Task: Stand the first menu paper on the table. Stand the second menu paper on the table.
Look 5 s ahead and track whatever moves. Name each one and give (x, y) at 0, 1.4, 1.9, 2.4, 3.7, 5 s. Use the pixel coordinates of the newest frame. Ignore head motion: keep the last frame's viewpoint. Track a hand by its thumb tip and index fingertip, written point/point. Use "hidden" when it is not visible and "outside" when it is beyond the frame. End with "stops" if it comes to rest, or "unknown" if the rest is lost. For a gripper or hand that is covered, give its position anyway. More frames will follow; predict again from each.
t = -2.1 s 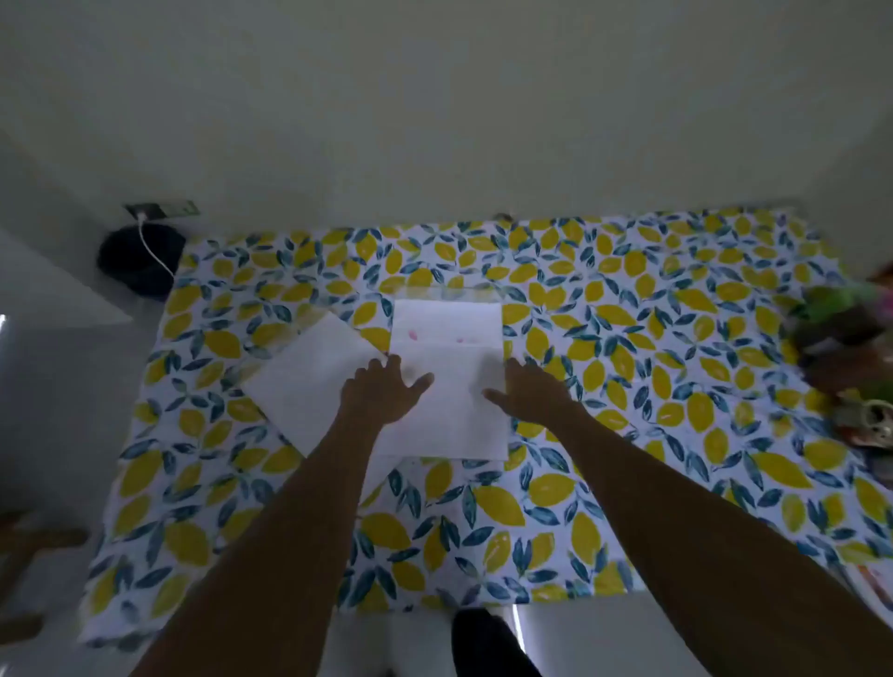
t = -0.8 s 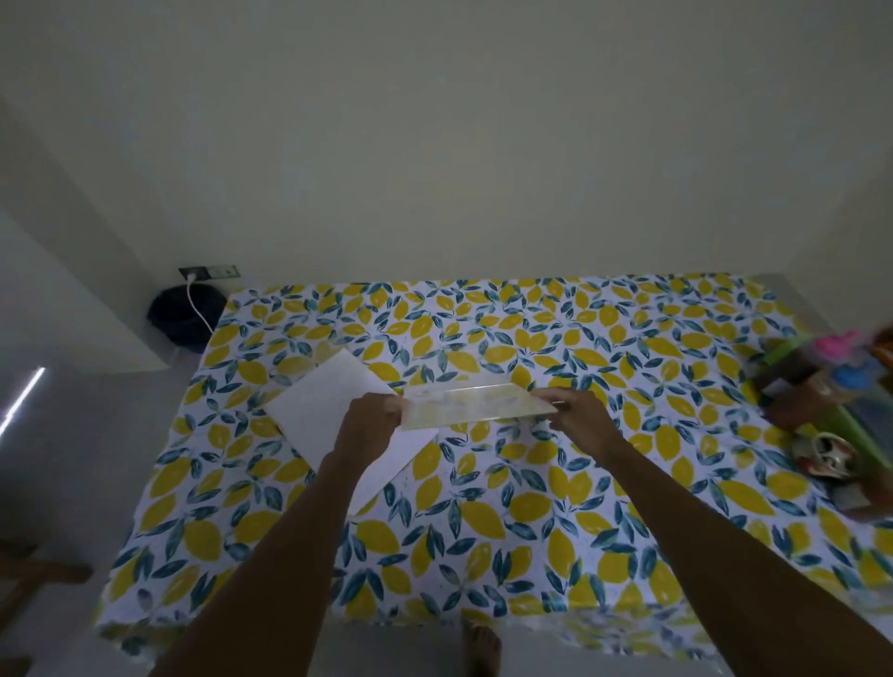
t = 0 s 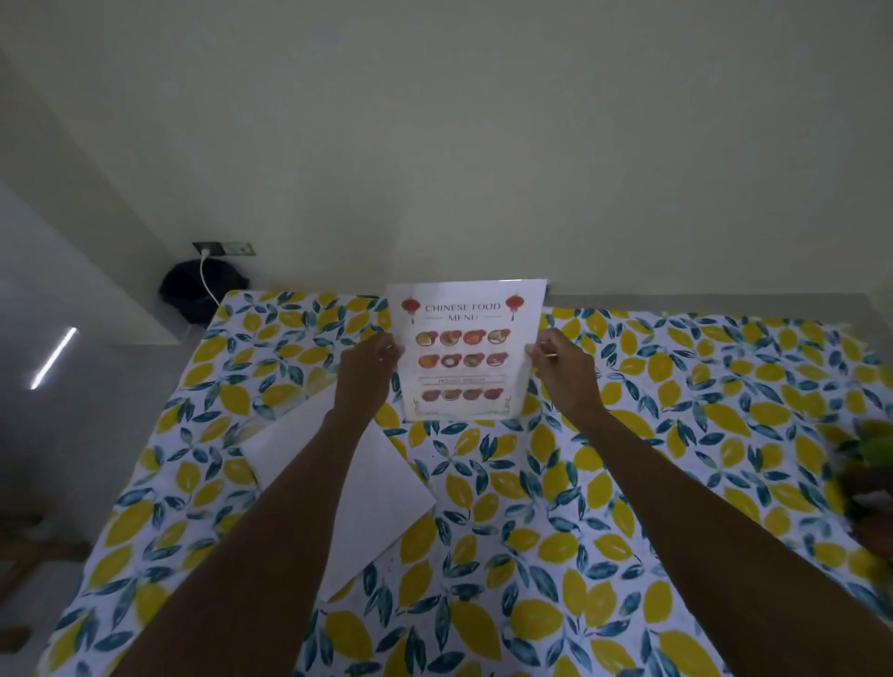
Thai food menu with dish photos: (343, 484) (343, 484) (325, 485) (305, 512) (304, 357) (307, 354)
left hand: (398, 346)/(394, 357) (274, 546)/(251, 520) (295, 511)/(279, 495) (224, 531)/(238, 505) (232, 349)/(227, 355) (233, 349)/(229, 357)
right hand: (531, 345)/(534, 352) (362, 506)/(384, 476) (377, 487)/(393, 463) (367, 518)/(356, 519) (363, 345)/(367, 356) (366, 347)/(366, 363)

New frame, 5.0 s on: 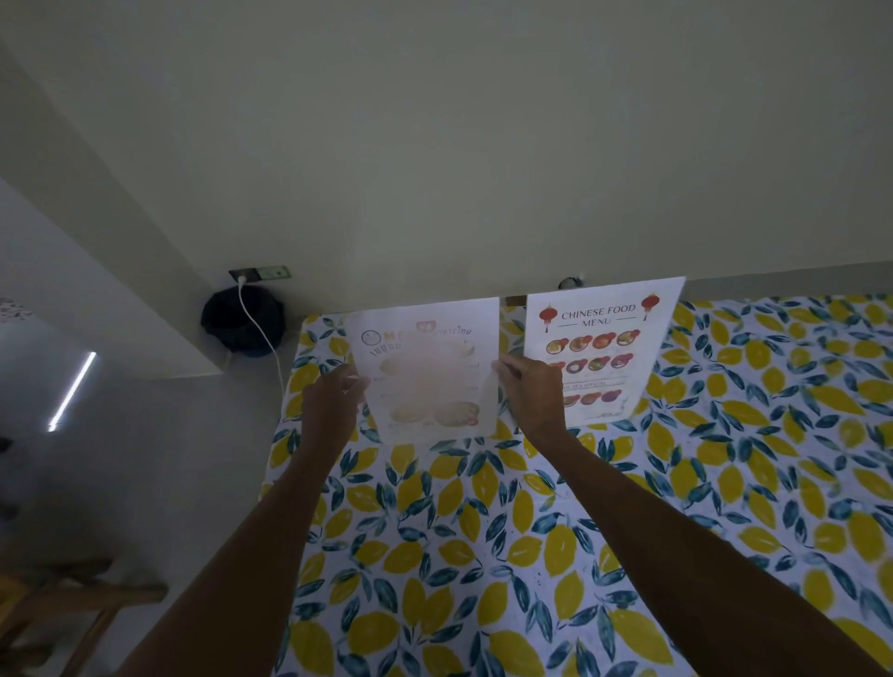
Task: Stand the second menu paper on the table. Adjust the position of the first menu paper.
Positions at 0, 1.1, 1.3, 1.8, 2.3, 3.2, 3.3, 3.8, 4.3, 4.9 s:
Chinese food menu with red lanterns: (593, 360) (593, 360) (593, 360) (593, 360) (604, 365) outside outside outside outside outside
left hand: (367, 377)/(361, 385) (470, 469)/(432, 428) (527, 467)/(485, 424) (576, 398)/(521, 380) (564, 386)/(542, 375) outside/(877, 287) outside outside outside outside/(892, 273)
right hand: (500, 363)/(501, 378) (592, 460)/(591, 419) (650, 467)/(652, 426) (677, 395)/(679, 368) (672, 374)/(674, 377) outside outside outside outside outside

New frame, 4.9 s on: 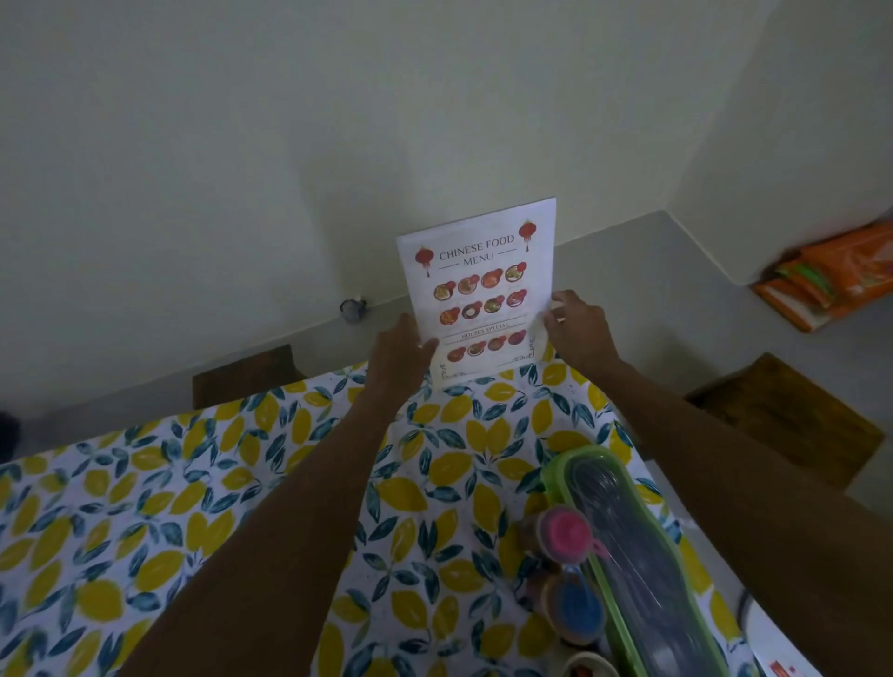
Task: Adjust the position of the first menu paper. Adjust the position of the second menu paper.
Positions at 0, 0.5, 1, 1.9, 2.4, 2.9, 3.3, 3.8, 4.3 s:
left hand: (438, 336)/(415, 339) (386, 409)/(352, 372) outside outside outside outside outside outside outside
right hand: (547, 310)/(554, 302) (476, 377)/(486, 340) outside/(155, 629) outside outside outside outside outside outside

